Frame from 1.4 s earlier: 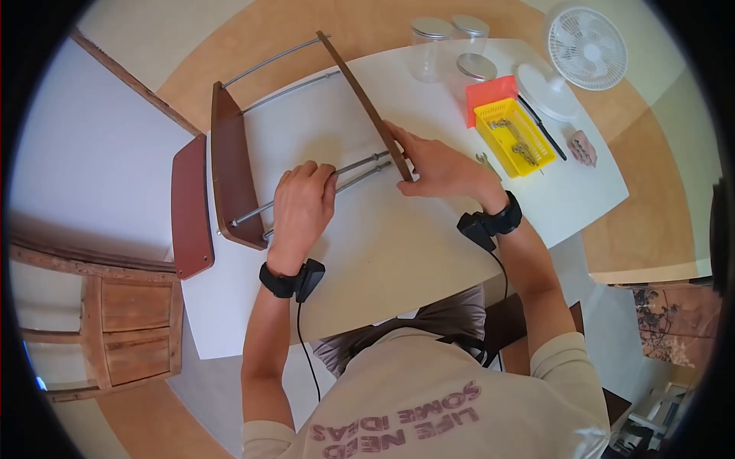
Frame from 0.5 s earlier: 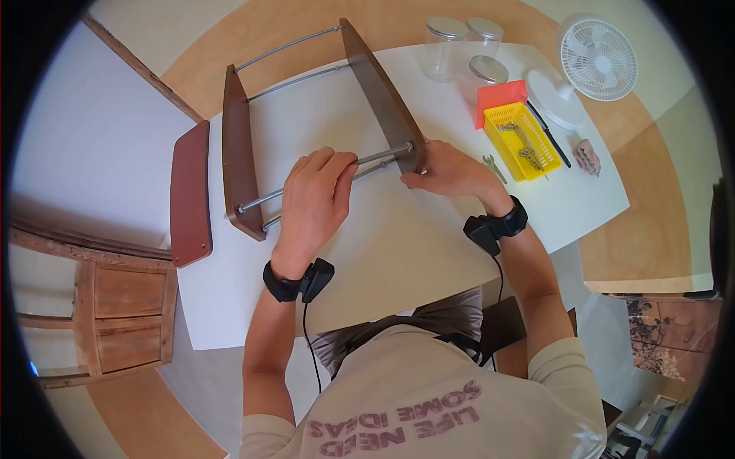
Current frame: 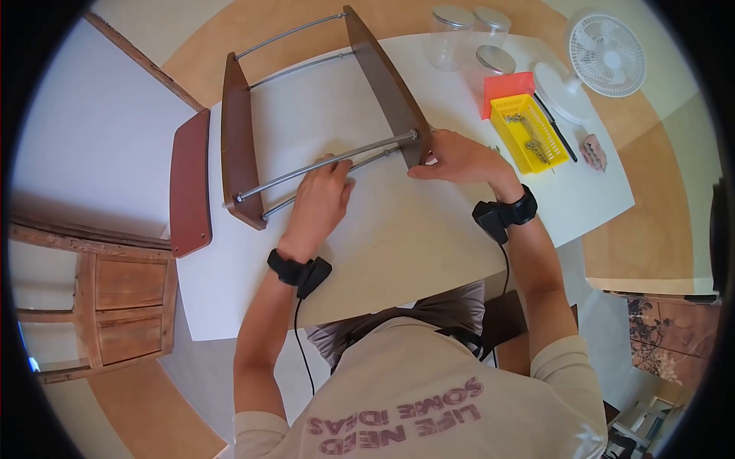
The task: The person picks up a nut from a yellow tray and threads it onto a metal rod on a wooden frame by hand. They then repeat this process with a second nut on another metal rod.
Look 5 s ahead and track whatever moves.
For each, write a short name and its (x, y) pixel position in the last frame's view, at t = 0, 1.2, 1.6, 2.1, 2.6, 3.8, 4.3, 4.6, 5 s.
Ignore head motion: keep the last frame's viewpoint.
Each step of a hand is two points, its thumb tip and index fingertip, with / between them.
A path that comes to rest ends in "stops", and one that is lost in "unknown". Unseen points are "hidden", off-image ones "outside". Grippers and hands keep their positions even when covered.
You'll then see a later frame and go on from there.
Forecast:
wooden frame with metal rods: (318, 119) (311, 124) (296, 120) (298, 124) (303, 128) (308, 126) stops
left hand: (347, 180)/(350, 169) (349, 188)/(352, 181) (302, 242)/(300, 220) (220, 174)/(224, 164) (223, 189)/(219, 174) (316, 64)/(319, 64) (314, 64)/(318, 63) (315, 65)/(320, 63) (336, 63)/(336, 59)
right hand: (417, 174)/(429, 164) (407, 183)/(404, 141) (399, 178)/(394, 119) (382, 92)/(388, 46) (380, 93)/(381, 49) (380, 102)/(376, 56) (380, 98)/(374, 56) stops

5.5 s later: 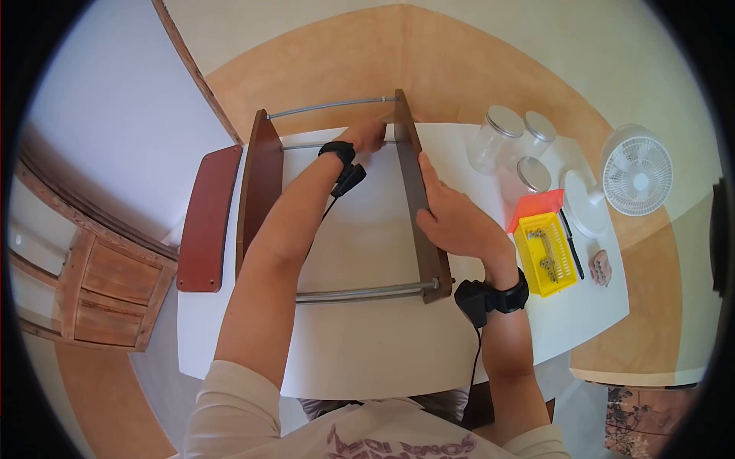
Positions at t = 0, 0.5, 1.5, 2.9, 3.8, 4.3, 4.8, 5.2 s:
left hand: (380, 146)/(379, 143) (379, 138)/(377, 133) (377, 136)/(378, 132) (380, 135)/(382, 133) (357, 136)/(363, 135) (362, 148)/(362, 145) (356, 120)/(360, 121) (344, 112)/(348, 107)

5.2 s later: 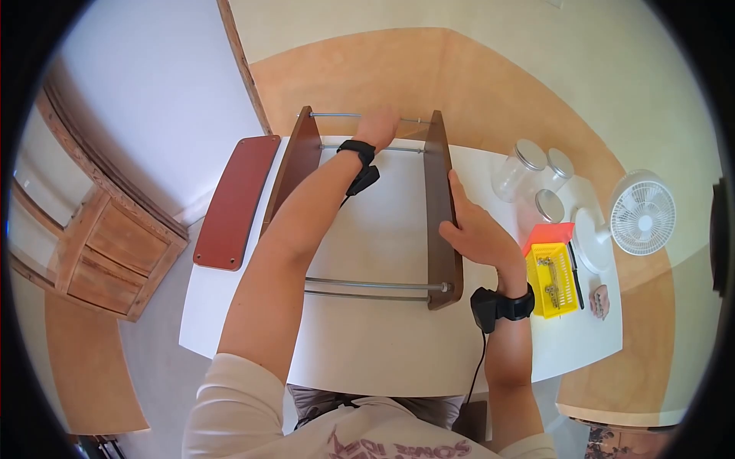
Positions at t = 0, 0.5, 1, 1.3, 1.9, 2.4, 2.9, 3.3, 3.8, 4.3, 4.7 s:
wooden frame with metal rods: (363, 213) (364, 212) (366, 213) (366, 214) (361, 213) (366, 215) (368, 219) (369, 218) (370, 217) (370, 218) (380, 224)
left hand: (386, 123)/(390, 119) (389, 119)/(390, 118) (395, 118)/(390, 105) (299, 154)/(297, 139) (268, 227)/(288, 216) (249, 234)/(285, 227) (246, 238)/(283, 233) (229, 262)/(264, 240) (293, 282)/(287, 272) (295, 280)/(287, 266) (238, 300)/(230, 243)
right hand: (448, 227)/(458, 177) (447, 227)/(457, 177) (444, 227)/(454, 176) (427, 222)/(456, 189) (431, 203)/(426, 202) (451, 238)/(442, 223) (452, 236)/(439, 234) (443, 266)/(434, 251) (438, 278)/(441, 269) (440, 291)/(443, 273) (535, 250)/(534, 240)

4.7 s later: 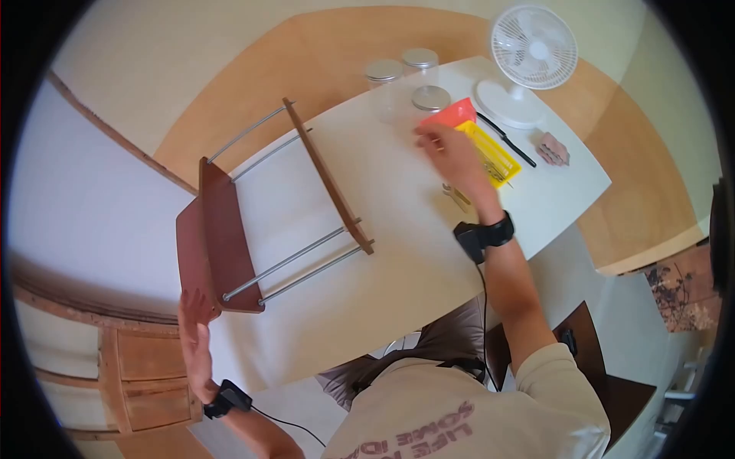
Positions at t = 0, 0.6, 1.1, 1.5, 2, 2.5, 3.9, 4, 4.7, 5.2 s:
small metal nut: hidden hidden (457, 124) (450, 116) (437, 119) (422, 136) (383, 200) stops
left hand: (201, 323)/(185, 290) (212, 204)/(203, 189) (227, 208)/(200, 186) (225, 207)/(197, 185) (293, 240)/(294, 203) (298, 252)/(295, 222) (236, 262)/(232, 248) stops
right hand: (423, 143)/(419, 135) (457, 150)/(459, 146) (459, 129)/(459, 123) (451, 118)/(453, 118) (439, 121)/(443, 126) (423, 140)/(422, 132) (379, 193)/(391, 204) stops

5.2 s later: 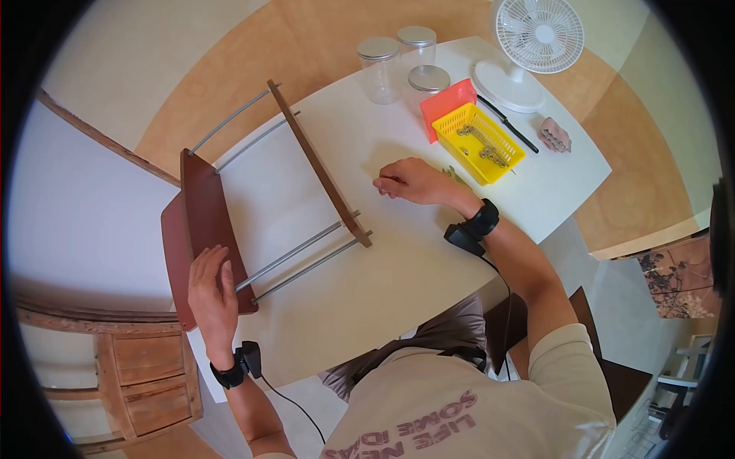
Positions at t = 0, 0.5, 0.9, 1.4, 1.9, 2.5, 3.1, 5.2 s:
small metal nut: (381, 189) (442, 104) (451, 107) (462, 110) (344, 123) (320, 118) (325, 115) (283, 87)
left hand: (224, 263)/(222, 251) (224, 264)/(223, 252) (223, 264)/(221, 253) (221, 266)/(220, 255) (222, 268)/(220, 255) (221, 246)/(220, 225) (235, 247)/(233, 226) (255, 102)/(256, 108)
right hand: (378, 183)/(389, 191) (453, 98)/(442, 113) (472, 150)/(471, 142) (466, 102)/(463, 123) (339, 112)/(333, 129) (322, 115)/(315, 122) (323, 109)/(322, 121) (281, 75)/(291, 95)

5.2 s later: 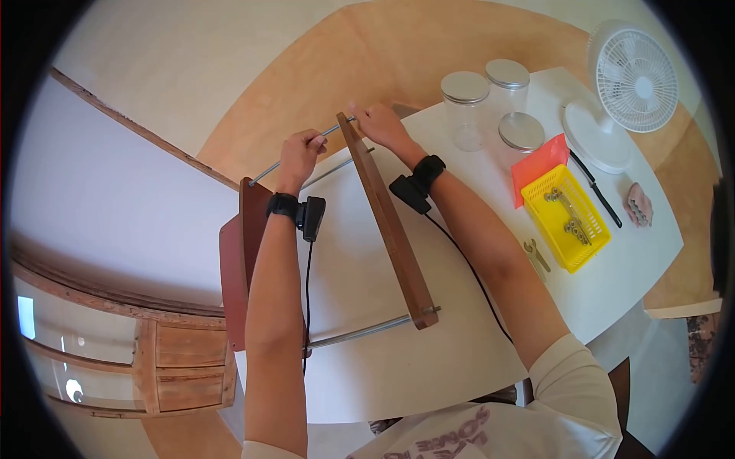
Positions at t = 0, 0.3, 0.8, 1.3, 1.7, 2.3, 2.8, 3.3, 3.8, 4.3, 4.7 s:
small metal nut: hidden hidden hidden hidden hidden hidden (382, 136) (372, 147) stops
left hand: (321, 136)/(323, 142) (321, 136)/(323, 142) (322, 137)/(324, 142) (321, 137)/(323, 142) (321, 136)/(323, 142) (320, 136)/(323, 143) (329, 163)/(324, 158) (362, 162)/(361, 158) (358, 159)/(359, 160) stops
right hand: (350, 107)/(363, 128) (351, 104)/(359, 123) (350, 109)/(359, 125) (358, 99)/(359, 122) (366, 123)/(372, 135) (350, 122)/(356, 122) (379, 135)/(384, 140) (368, 141)/(376, 153) stops

